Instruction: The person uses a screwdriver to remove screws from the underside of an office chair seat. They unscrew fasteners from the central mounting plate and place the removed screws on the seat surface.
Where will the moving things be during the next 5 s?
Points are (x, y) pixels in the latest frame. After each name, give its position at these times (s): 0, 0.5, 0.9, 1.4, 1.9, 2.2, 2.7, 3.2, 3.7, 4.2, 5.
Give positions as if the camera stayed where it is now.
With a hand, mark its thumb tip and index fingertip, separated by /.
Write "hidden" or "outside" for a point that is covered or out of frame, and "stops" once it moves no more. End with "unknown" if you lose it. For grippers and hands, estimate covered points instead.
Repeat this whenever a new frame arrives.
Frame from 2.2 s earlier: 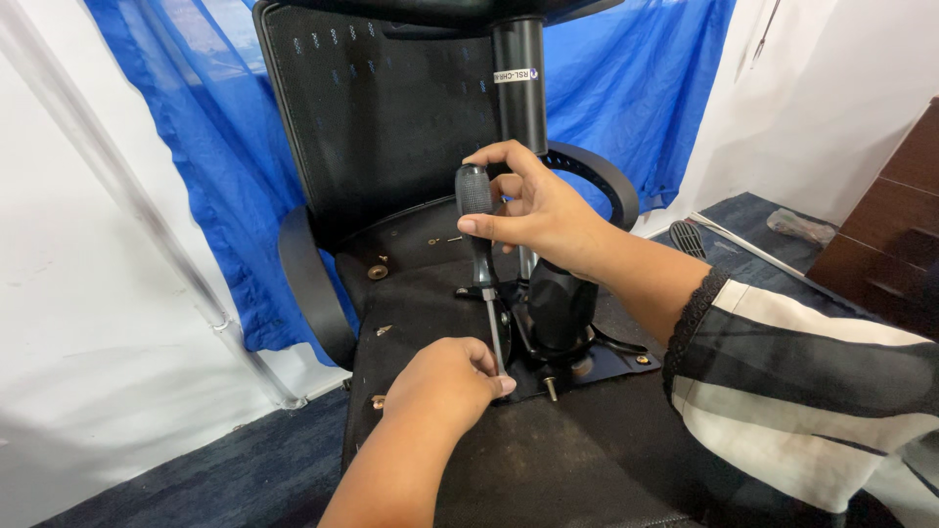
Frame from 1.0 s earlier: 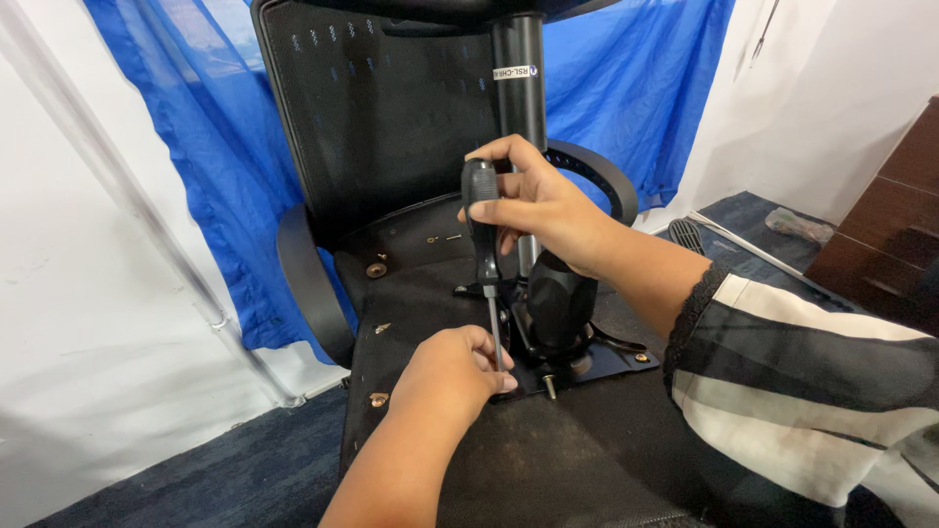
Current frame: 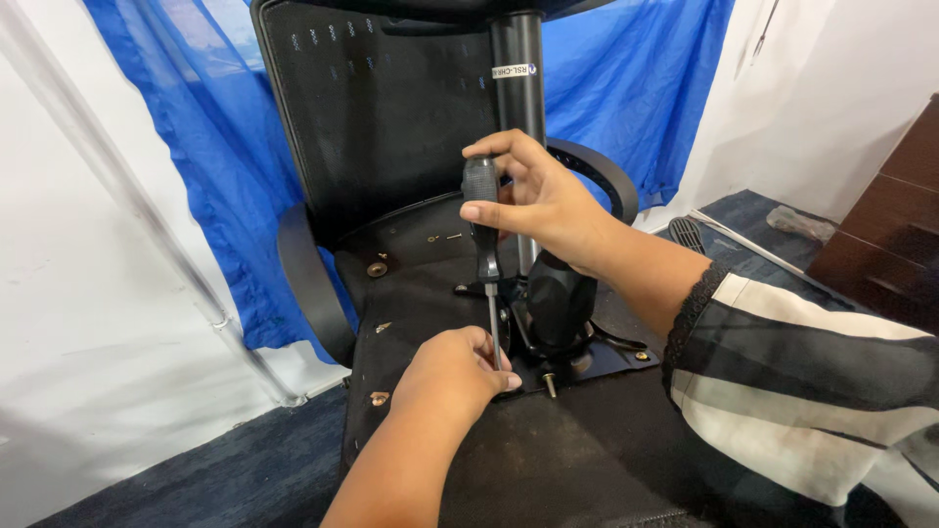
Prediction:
right hand: (472, 208)/(466, 156) (473, 207)/(471, 158) (494, 200)/(477, 157) (490, 197)/(475, 149) (478, 206)/(479, 157) (495, 192)/(488, 149) (493, 192)/(474, 153) (480, 198)/(471, 151) (476, 198)/(470, 150) (477, 195)/(467, 149) (487, 190)/(475, 151)

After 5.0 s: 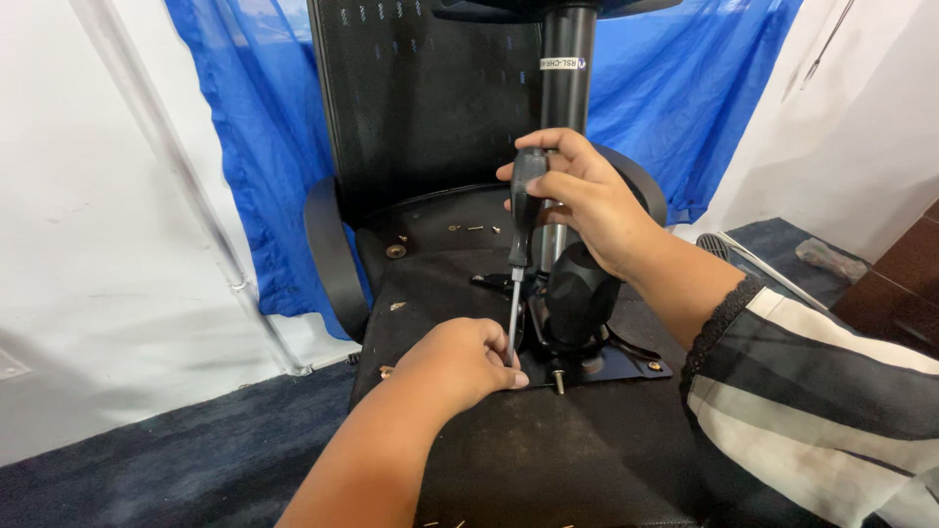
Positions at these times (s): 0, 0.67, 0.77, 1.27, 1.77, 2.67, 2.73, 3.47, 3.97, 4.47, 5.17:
right hand: (529, 185)/(521, 145) (515, 187)/(512, 150) (521, 185)/(512, 148) (515, 183)/(515, 149) (518, 188)/(529, 147) (523, 195)/(530, 145) (531, 191)/(532, 144) (520, 181)/(534, 147) (513, 192)/(519, 155) (519, 181)/(537, 147) (507, 200)/(530, 146)

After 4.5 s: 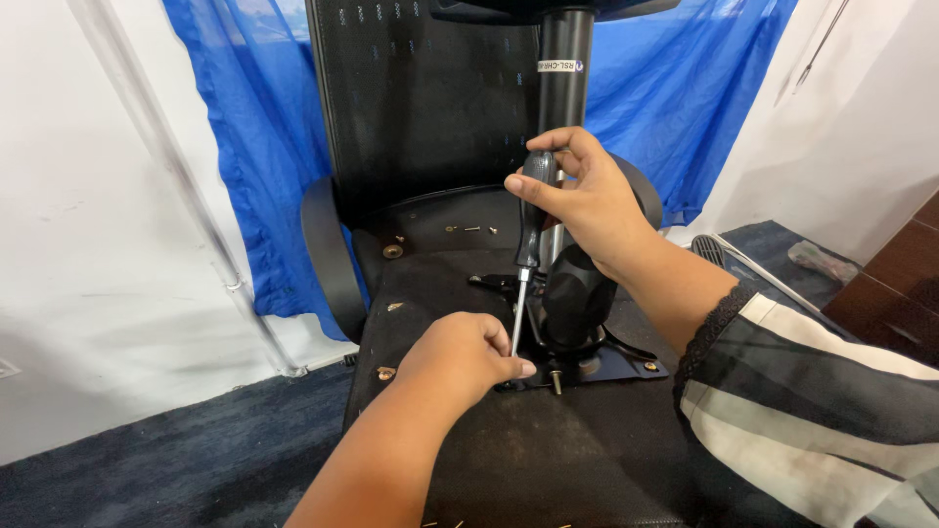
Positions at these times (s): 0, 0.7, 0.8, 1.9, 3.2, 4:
black-handled screwdriver: (528, 254) (514, 255) (513, 255) (501, 254) (511, 253) (518, 248)
left hand: (530, 372)/(502, 371) (523, 373)/(511, 367) (526, 367)/(506, 362) (518, 287)/(520, 278) (508, 282)/(520, 284) (518, 299)/(516, 296)
right hand: (513, 181)/(531, 146) (502, 200)/(523, 145) (502, 198)/(519, 145) (497, 206)/(488, 131) (510, 196)/(515, 143) (491, 250)/(492, 166)

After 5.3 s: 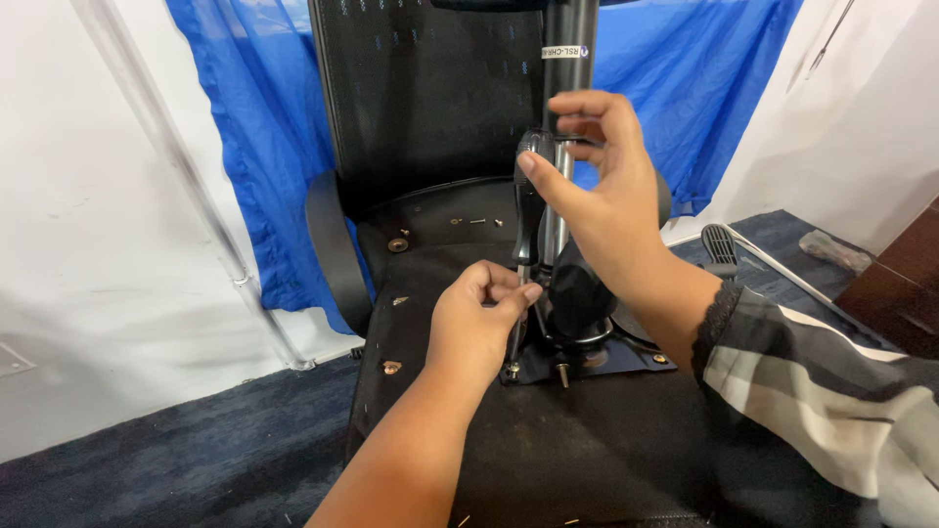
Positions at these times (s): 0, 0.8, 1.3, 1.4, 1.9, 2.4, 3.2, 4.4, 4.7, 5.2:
left hand: (537, 289)/(525, 293) (536, 287)/(521, 287) (533, 293)/(525, 295) (533, 295)/(524, 295) (539, 295)/(517, 297) (540, 298)/(512, 303) (535, 289)/(527, 296) (516, 377)/(515, 368) (521, 382)/(506, 367) (530, 383)/(507, 367)
right hand: (527, 166)/(553, 117) (510, 188)/(518, 148) (519, 181)/(520, 146) (515, 189)/(516, 148) (513, 190)/(510, 150) (512, 194)/(513, 151) (521, 183)/(519, 145) (538, 181)/(522, 147) stops

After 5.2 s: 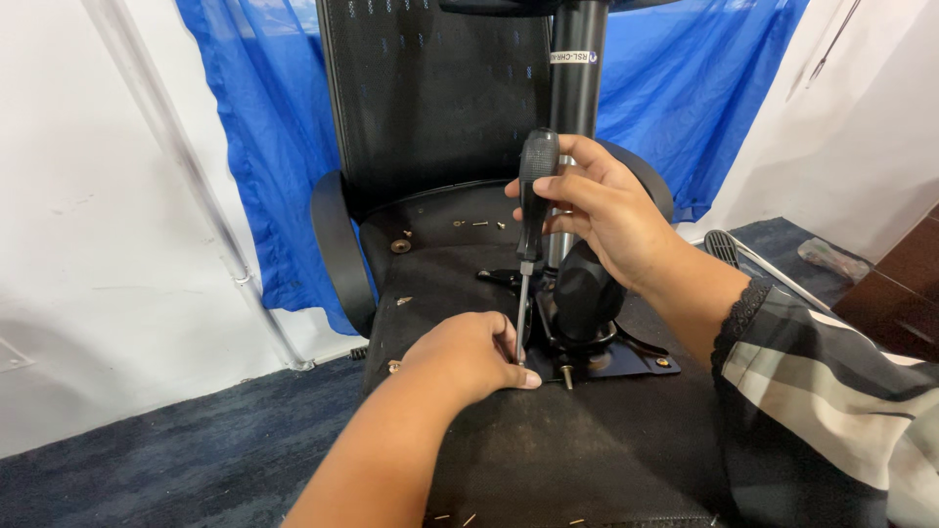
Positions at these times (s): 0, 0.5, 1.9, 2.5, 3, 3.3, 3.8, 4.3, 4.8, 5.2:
left hand: (533, 385)/(510, 368) (530, 382)/(504, 372) (534, 380)/(503, 368) (529, 376)/(508, 365) (527, 378)/(525, 364) (534, 380)/(501, 368) (531, 375)/(511, 364) (542, 378)/(501, 367) (527, 364)/(506, 362) (539, 360)/(515, 362)
right hand: (545, 181)/(532, 147) (541, 182)/(529, 150) (542, 182)/(530, 151) (541, 182)/(532, 152) (539, 182)/(531, 152) (542, 180)/(530, 149) (544, 180)/(532, 150) (537, 185)/(535, 150) (525, 191)/(536, 152) (524, 189)/(534, 156)

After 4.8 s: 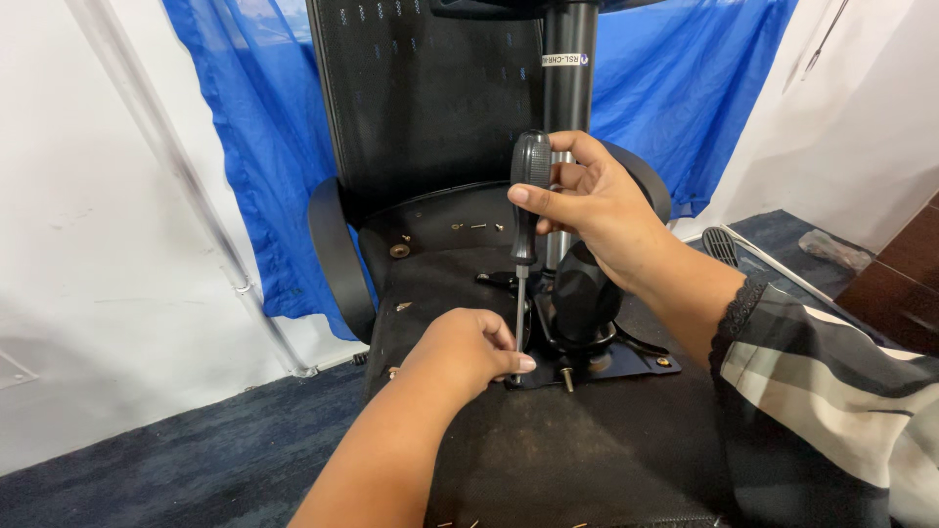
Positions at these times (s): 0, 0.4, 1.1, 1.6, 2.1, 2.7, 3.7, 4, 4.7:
left hand: (529, 366)/(508, 364) (540, 362)/(516, 365) (529, 367)/(512, 365) (526, 365)/(516, 366) (522, 365)/(510, 365) (530, 366)/(510, 367) (520, 285)/(527, 279) (524, 286)/(527, 282) (513, 272)/(533, 280)
right hand: (520, 193)/(531, 153) (519, 192)/(529, 158) (522, 184)/(530, 161) (522, 184)/(529, 161) (526, 183)/(531, 162) (525, 191)/(548, 120) (526, 190)/(527, 123) (540, 182)/(532, 126) (534, 186)/(532, 127)

